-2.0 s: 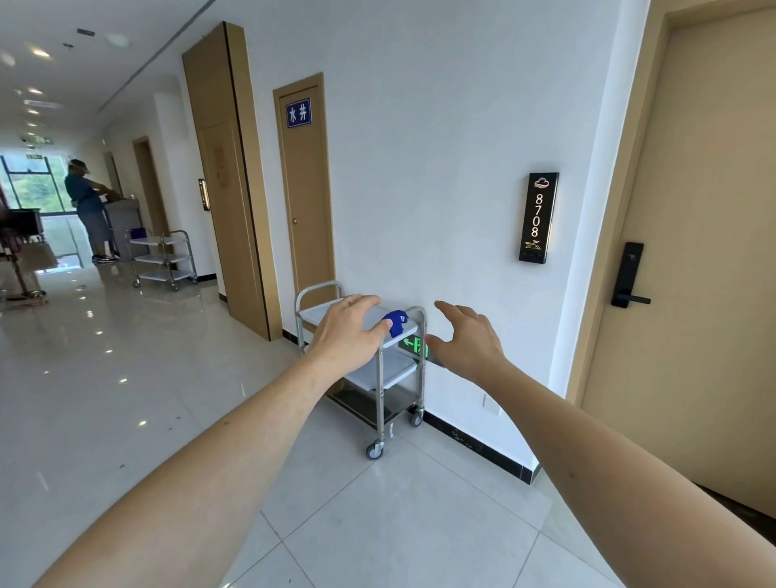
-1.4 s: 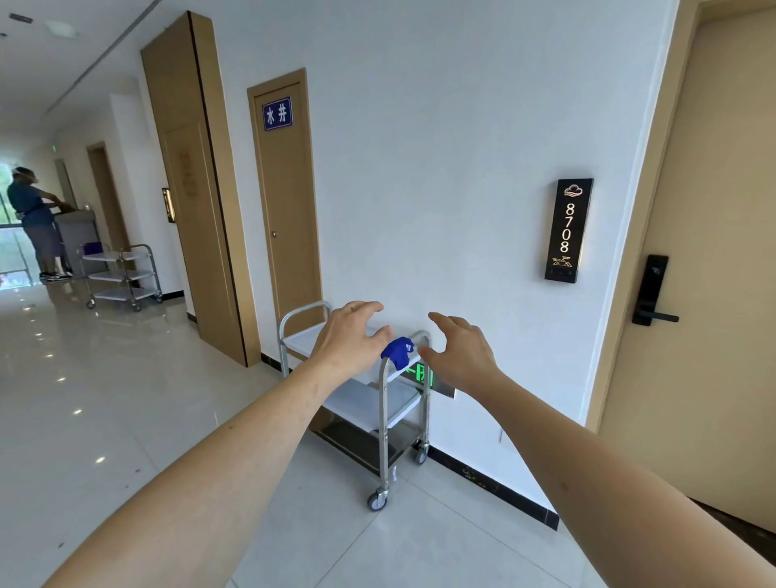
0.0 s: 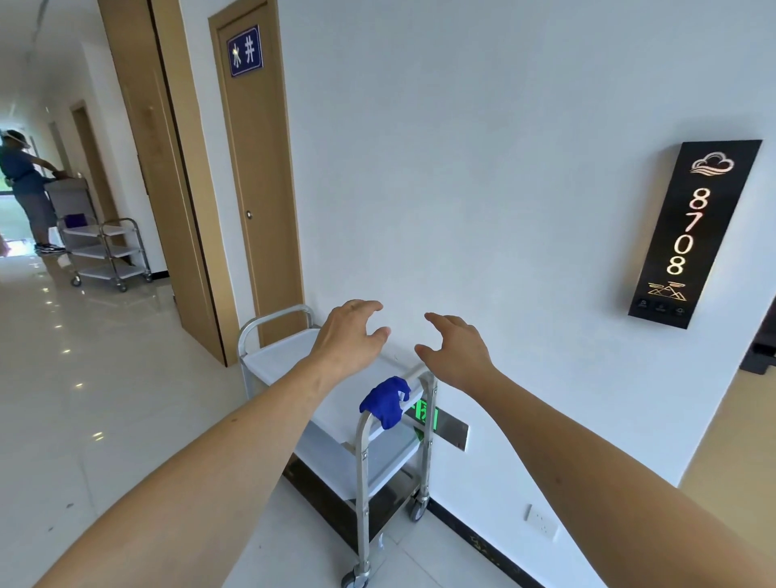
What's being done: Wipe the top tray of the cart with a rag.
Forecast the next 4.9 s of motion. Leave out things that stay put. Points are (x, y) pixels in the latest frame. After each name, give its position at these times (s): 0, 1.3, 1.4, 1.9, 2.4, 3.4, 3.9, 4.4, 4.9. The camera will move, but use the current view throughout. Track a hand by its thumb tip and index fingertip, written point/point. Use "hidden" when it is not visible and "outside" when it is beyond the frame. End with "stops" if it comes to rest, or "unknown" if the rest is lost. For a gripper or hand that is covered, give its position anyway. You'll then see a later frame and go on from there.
blue rag: (386, 400) (386, 400) (386, 400) (385, 394) (396, 394) (367, 388) (333, 390) (343, 413) (344, 418)
left hand: (385, 325)/(379, 303) (359, 333)/(361, 324) (364, 338)/(365, 329) (378, 361)/(378, 355) (384, 364)/(388, 361) (353, 357)/(361, 350) (323, 360)/(332, 354) (326, 374)/(336, 371) (333, 391)/(346, 384)
right hand: (420, 342)/(429, 311) (378, 347)/(389, 335) (380, 352)/(391, 342) (369, 379)/(384, 380) (372, 401)/(386, 384) (360, 381)/(363, 384) (327, 383)/(329, 388) (322, 405)/(341, 406) (325, 406)/(340, 404)

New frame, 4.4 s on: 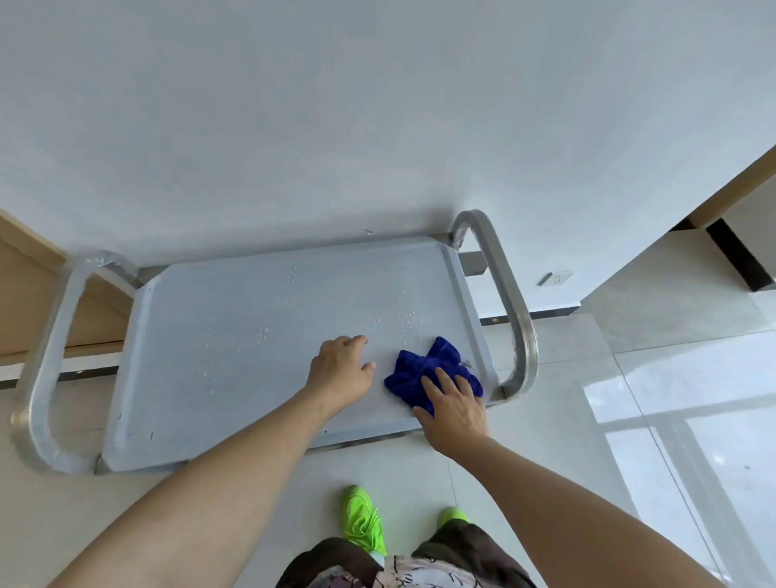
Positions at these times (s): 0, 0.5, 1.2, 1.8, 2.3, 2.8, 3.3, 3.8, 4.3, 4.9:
blue rag: (432, 377) (434, 376) (435, 339) (417, 257) (416, 247) (424, 280) (432, 352) (403, 399) (386, 388) (382, 372)
left hand: (371, 359)/(362, 336) (387, 365)/(381, 335) (387, 336)/(376, 308) (403, 344)/(376, 306) (402, 348)/(377, 310) (404, 346)/(378, 308) (379, 359)/(377, 311) (370, 360)/(376, 311) (333, 354)/(335, 321) (337, 353)/(331, 314)
right hand: (416, 403)/(425, 373) (412, 399)/(412, 371) (401, 349)/(423, 318) (388, 266)/(411, 244) (386, 253)/(410, 235) (395, 288)/(418, 267) (400, 355)/(430, 332) (370, 409)/(403, 384) (350, 397)/(380, 365) (344, 377)/(369, 342)

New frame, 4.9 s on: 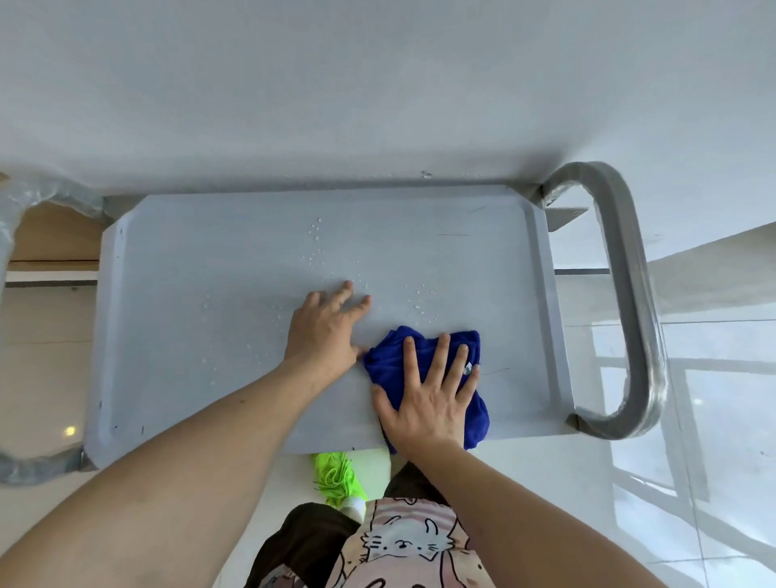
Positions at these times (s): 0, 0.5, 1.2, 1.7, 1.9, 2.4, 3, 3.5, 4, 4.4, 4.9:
blue rag: (428, 383) (419, 251) (412, 238) (414, 349) (406, 388) (363, 422) (346, 401) (330, 314) (323, 227) (321, 226) (307, 299)
left hand: (372, 350)/(367, 294) (367, 348)/(367, 288) (369, 350)/(368, 288) (332, 352)/(362, 300) (332, 352)/(361, 299) (335, 353)/(360, 299) (278, 314)/(272, 272) (265, 314)/(251, 268) (258, 312)/(249, 267) (259, 314)/(251, 269) (201, 315)/(247, 270)
right hand: (379, 382)/(414, 338) (372, 250)/(408, 213) (368, 236)/(403, 202) (369, 341)/(409, 306) (361, 378)/(402, 343) (315, 421)/(363, 387) (290, 406)/(330, 360) (278, 310)/(319, 271) (271, 221)/(316, 191) (269, 222)/(313, 191) (253, 290)/(300, 257)

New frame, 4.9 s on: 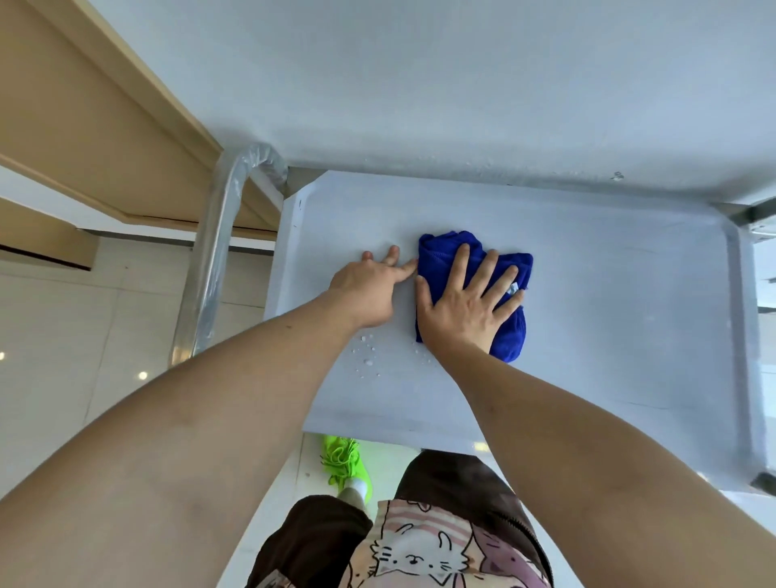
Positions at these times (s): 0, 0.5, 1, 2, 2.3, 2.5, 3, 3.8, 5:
blue rag: (473, 293) (442, 392) (395, 414) (377, 329) (377, 285) (362, 250) (337, 215) (323, 309) (421, 418)
left hand: (373, 294)/(417, 256) (368, 310)/(413, 255) (369, 302)/(412, 255) (303, 298)/(302, 276) (315, 314)/(304, 281) (321, 317)/(305, 283) (326, 352)/(311, 314) (288, 431)/(294, 416) (364, 484)/(370, 456)
right hand: (421, 277)/(469, 250) (391, 371)/(444, 342) (343, 419)/(388, 386) (327, 319)/(366, 281) (330, 278)/(367, 241) (317, 249)/(345, 211) (289, 218)/(311, 180) (268, 319)/(291, 272) (377, 447)/(374, 398)

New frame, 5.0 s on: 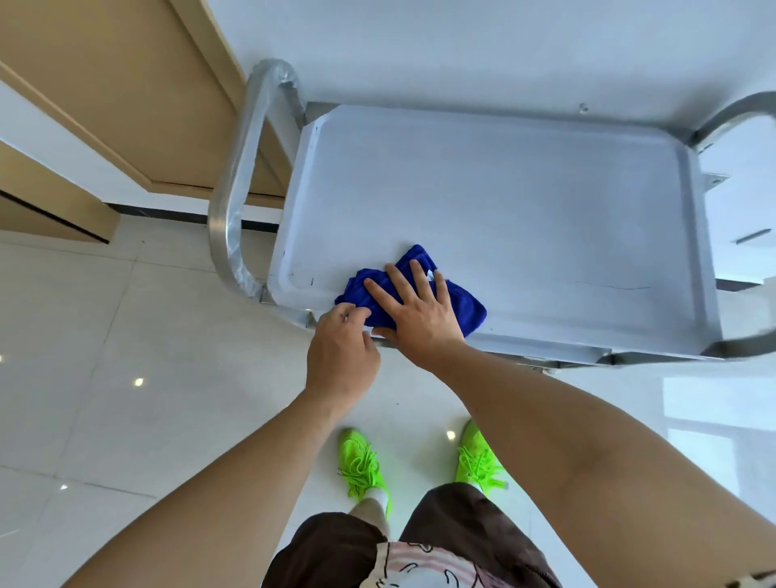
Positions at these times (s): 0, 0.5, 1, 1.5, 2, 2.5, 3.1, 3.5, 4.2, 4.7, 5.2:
blue rag: (412, 297) (525, 310) (638, 325) (676, 322) (667, 261) (605, 222) (464, 220) (363, 205) (352, 145) (480, 159) (608, 170)
left hand: (361, 333)/(367, 312) (477, 334)/(480, 318) (589, 340)/(595, 322) (582, 321)/(588, 305) (544, 282)/(551, 269) (530, 259)/(528, 252) (379, 252)/(376, 244) (307, 247)/(305, 238) (326, 224)/(326, 213) (443, 223)/(443, 215) (562, 237)/(560, 227)
right hand: (373, 323)/(372, 277) (477, 336)/(482, 287) (583, 348)/(597, 296) (644, 316)/(661, 283) (630, 239)/(660, 219) (565, 207)/(591, 185) (423, 216)/(446, 188) (320, 207)/(342, 179) (315, 139)/(332, 116) (448, 145)/(468, 123) (577, 153)/(598, 133)

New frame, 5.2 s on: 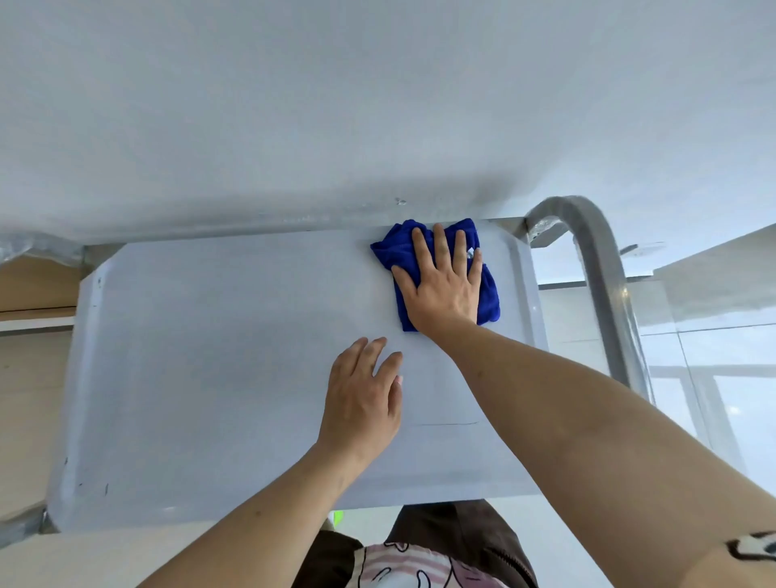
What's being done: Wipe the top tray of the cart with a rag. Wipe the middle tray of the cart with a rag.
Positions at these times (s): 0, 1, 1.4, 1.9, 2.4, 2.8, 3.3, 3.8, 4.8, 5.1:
blue rag: (438, 272) (488, 456) (474, 507) (471, 554) (461, 517) (451, 451) (451, 445) (462, 416) (435, 297) (426, 290)
left hand: (391, 377)/(391, 357) (411, 429)/(402, 379) (382, 531)/(378, 497) outside/(387, 574) (383, 550)/(378, 517) (405, 448)/(399, 426) (401, 430)/(400, 414) (408, 420)/(406, 409) (408, 418)/(407, 404) (409, 419)/(408, 402)
right hand: (399, 263)/(422, 230) (443, 443)/(482, 402) (432, 518)/(460, 469) (473, 579)/(468, 542) (465, 533)/(464, 504) (434, 456)/(446, 434) (427, 443)/(442, 411) (430, 410)/(447, 379) (406, 301)/(420, 280) (393, 295)/(406, 276)

